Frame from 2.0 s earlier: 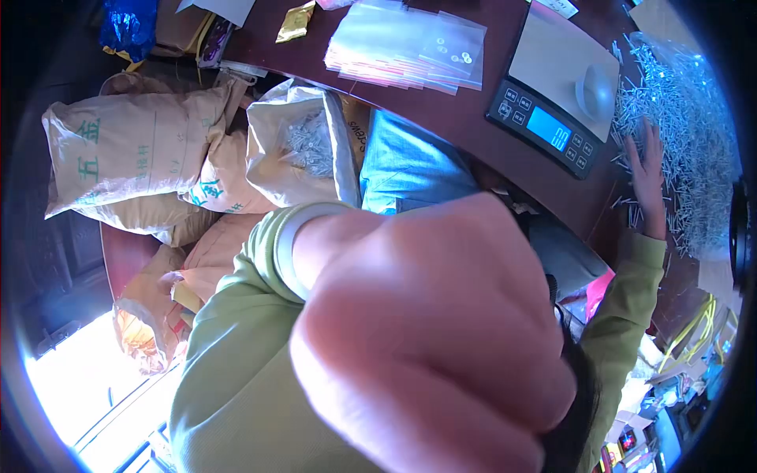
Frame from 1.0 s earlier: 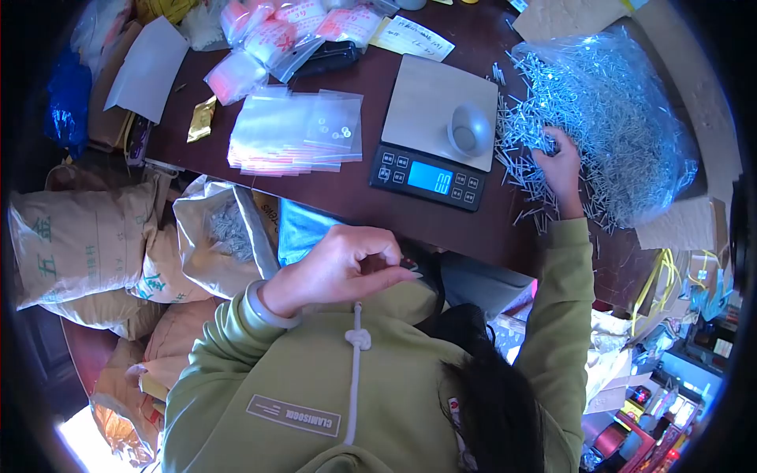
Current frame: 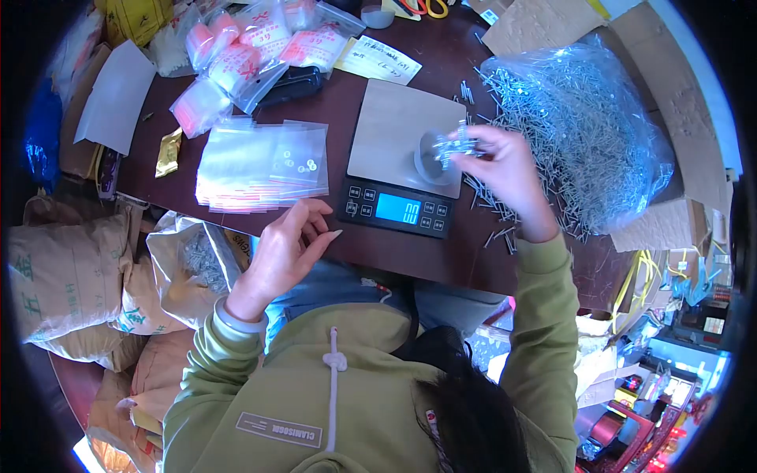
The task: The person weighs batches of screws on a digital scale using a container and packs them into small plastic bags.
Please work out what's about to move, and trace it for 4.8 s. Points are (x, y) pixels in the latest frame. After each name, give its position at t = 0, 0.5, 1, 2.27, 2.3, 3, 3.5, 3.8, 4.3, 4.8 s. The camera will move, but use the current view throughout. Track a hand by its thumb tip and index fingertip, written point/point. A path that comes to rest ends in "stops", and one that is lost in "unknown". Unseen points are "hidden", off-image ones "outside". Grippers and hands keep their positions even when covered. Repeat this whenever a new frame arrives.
small clear zip bag: hidden hidden hidden (355, 253) (355, 253) (364, 261) (385, 265) (407, 293) (426, 321) (413, 294)
batch of silver screws: (457, 145) (440, 159) stops
left hand: (330, 236)/(324, 212) (318, 230)/(314, 212) (299, 198)/(307, 186) (357, 246)/(354, 235) (356, 246)/(353, 235) (368, 257)/(365, 247) (386, 268)/(386, 254) (405, 291)/(405, 272) (403, 311)/(392, 304) (393, 306)/(382, 302)
right hand: (456, 157)/(452, 137) (499, 146)/(494, 135) (523, 177)/(516, 170) (486, 156)/(482, 150) (490, 157)/(490, 148) (471, 189)/(483, 185) (470, 170)/(479, 160) (411, 267)/(414, 261) (429, 294)/(437, 288) (434, 204)/(460, 155)

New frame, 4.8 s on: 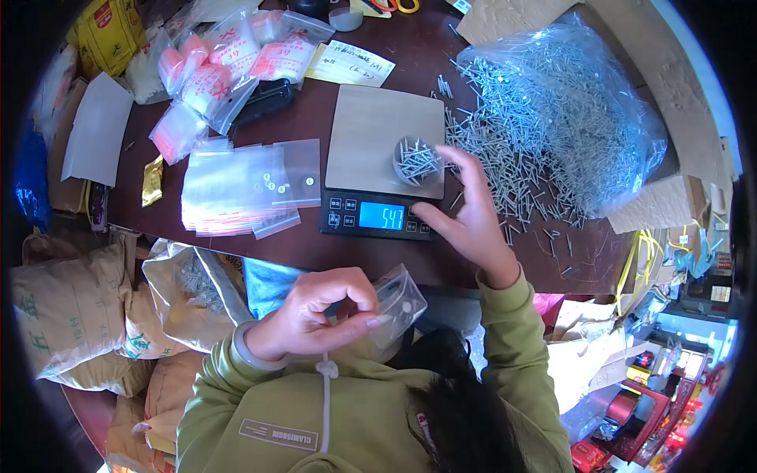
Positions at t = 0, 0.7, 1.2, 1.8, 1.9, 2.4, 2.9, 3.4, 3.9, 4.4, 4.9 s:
small translucent plastic cup: (416, 162) (416, 169) (411, 220) (412, 251) (409, 252) (409, 248) (414, 247) (414, 247) (412, 150) stops
small clear zip bag: (396, 307) (364, 256) (374, 252) hidden hidden hidden hidden hidden (376, 239) (392, 286) (400, 303)
batch of silver screws: (418, 161) (418, 167) (411, 217) (399, 251) (395, 249) (390, 245) (390, 239) (382, 240) (375, 240) (391, 287) (386, 314)
left hand: (377, 321)/(365, 318) (366, 279)/(359, 274) (367, 259)/(367, 250) (366, 272)/(385, 259) (367, 273)/(386, 260) (368, 267)/(387, 255) (371, 265)/(389, 255) (371, 267)/(387, 254) (357, 254)/(359, 248) (373, 297)/(374, 285) (390, 314)/(393, 305)
right hand: (414, 210)/(437, 157) (410, 197)/(428, 147) (416, 246)/(409, 193) (422, 266)/(385, 232) (422, 265)/(384, 225) (413, 257)/(391, 225) (426, 261)/(396, 219) (425, 261)/(395, 217) (408, 181)/(433, 134) (413, 289)/(422, 283) (396, 319)/(415, 309)

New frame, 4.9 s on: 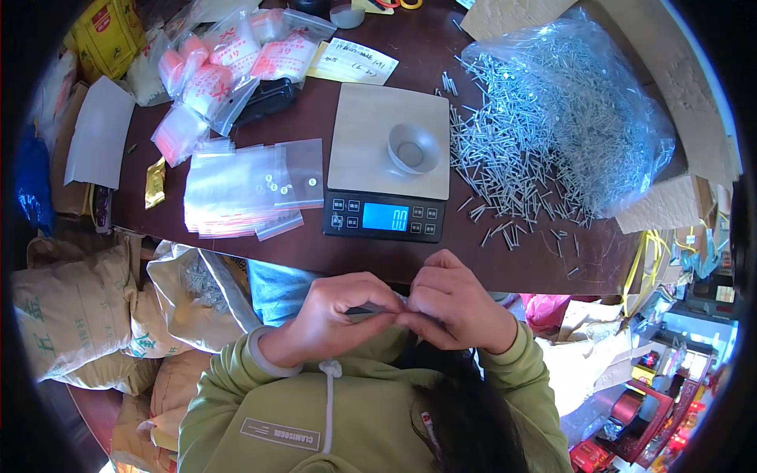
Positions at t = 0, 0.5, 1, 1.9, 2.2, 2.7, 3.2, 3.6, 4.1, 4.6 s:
small clear zip bag: (402, 307) (390, 336) (377, 364) hidden hidden hidden hidden hidden hidden hidden
small clear zip bag: hidden hidden hidden hidden hidden hidden hidden hidden (302, 169) (281, 201)
batch of silver screws: (387, 319) (382, 344) (378, 367) hidden hidden hidden hidden hidden hidden hidden
batch of silver screws: hidden hidden hidden hidden (490, 153) (521, 138) (412, 134) stops
left hand: (392, 319)/(395, 310) (388, 353)/(391, 346) (355, 369)/(346, 363) (194, 311)/(192, 307) (245, 262)/(245, 253) (330, 209)/(327, 164) (419, 162)/(404, 93) (374, 161)/(362, 93) (293, 202)/(301, 188) (276, 180)/(283, 173)
right hand: (398, 324)/(417, 314) (388, 365)/(417, 353) (384, 391)/(417, 384) (488, 183)/(512, 142) (487, 167)/(492, 138) (517, 144)/(514, 124) (422, 133)/(415, 110) (489, 131)/(488, 119) (504, 148)/(505, 140) (481, 132)/(483, 116)

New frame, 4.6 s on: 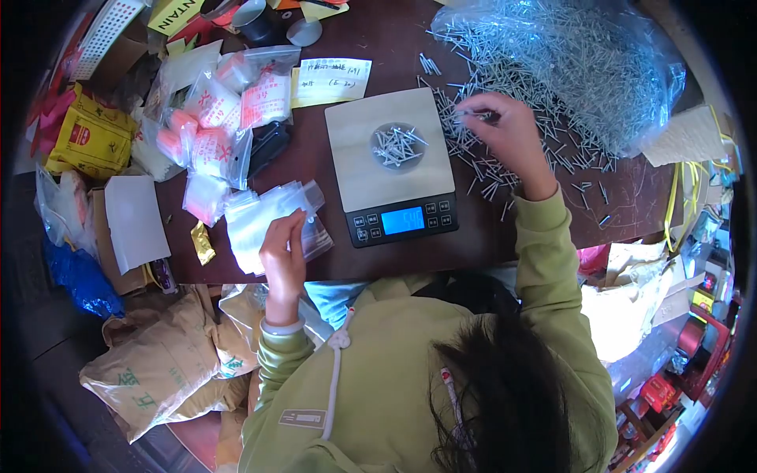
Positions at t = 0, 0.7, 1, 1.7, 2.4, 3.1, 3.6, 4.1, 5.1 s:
small clear zip bag: (307, 239) (403, 254) (355, 201) (358, 204) (362, 207) (371, 219) hidden hidden hidden
batch of silver screws: (397, 145) (397, 145) (397, 145) (382, 176) (365, 212) (373, 225) hidden hidden hidden
batch of silver screws: hidden hidden hidden hidden hidden hidden hidden (490, 115) (383, 157)
left hand: (298, 223)/(301, 215) (377, 250)/(362, 257) (356, 229)/(342, 230) (376, 204)/(385, 195) (349, 215)/(341, 202) (345, 227)/(340, 223) (242, 308)/(241, 298) (273, 265)/(271, 253) (292, 257)/(291, 245)
right hand: (466, 120)/(464, 103) (392, 210)/(407, 210) (400, 174)/(408, 119) (389, 191)/(359, 175) (380, 198)/(382, 183) (388, 229)/(408, 211) (460, 151)/(456, 100) (488, 129)/(480, 106) (387, 162)/(379, 152)

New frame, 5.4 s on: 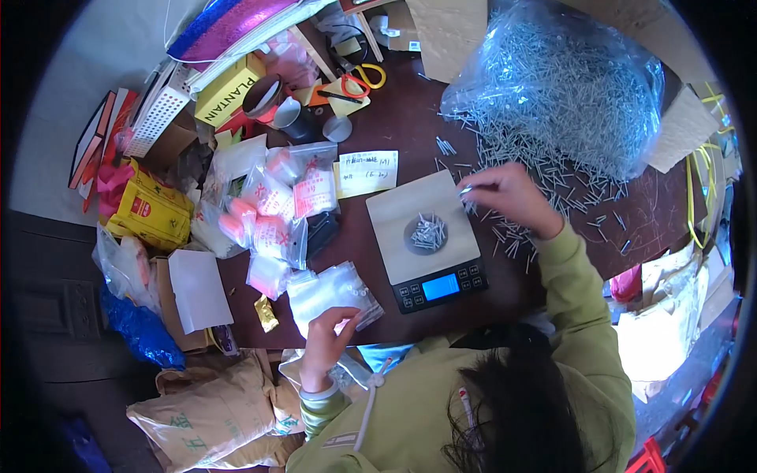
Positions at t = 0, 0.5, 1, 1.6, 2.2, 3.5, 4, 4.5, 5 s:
small translucent plastic cup: (425, 234) (425, 234) (425, 234) (425, 234) (425, 234) (432, 253) (415, 282) (421, 283) (433, 228)
small clear zip bag: hidden (358, 291) (364, 291) (350, 315) (422, 324) (409, 296) (407, 292) (405, 287) (403, 283)
batch of silver screws: (427, 232) (427, 232) (427, 232) (427, 232) (427, 232) (433, 249) (422, 261) (413, 273) (403, 284)
left hand: (356, 320)/(356, 312) (360, 300)/(362, 289) (365, 297)/(360, 292) (342, 302)/(340, 304) (396, 309)/(391, 305) (407, 303)/(404, 298) (414, 297)/(414, 295) (414, 297)/(415, 296) (396, 292)/(392, 291)
right hand: (470, 197)/(464, 188) (444, 230)/(440, 212) (426, 223)/(422, 218) (471, 208)/(465, 190) (400, 287)/(409, 284) (436, 274)/(419, 242) (439, 287)/(398, 279) (439, 290)/(404, 282) (445, 246)/(443, 206)

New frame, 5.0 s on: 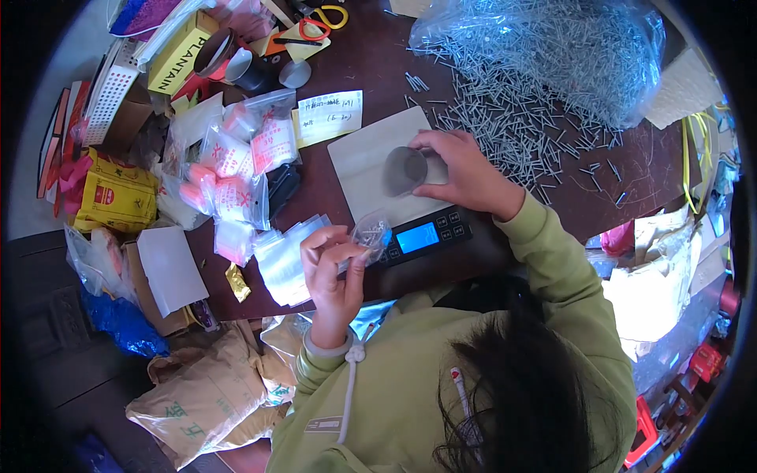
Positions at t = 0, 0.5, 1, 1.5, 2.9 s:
small clear zip bag: (370, 238) (384, 252) (390, 267) hidden (300, 358)
batch of silver screws: (370, 240) (384, 253) hidden hidden (299, 361)
left hand: (364, 249)/(358, 249) (366, 261)/(359, 256) (390, 271)/(387, 262) (394, 284)/(390, 278) (289, 358)/(288, 352)
right hand: (419, 192)/(414, 146) (412, 244)/(411, 232) (408, 271)/(412, 260) (395, 293)/(408, 276) (435, 219)/(441, 213)

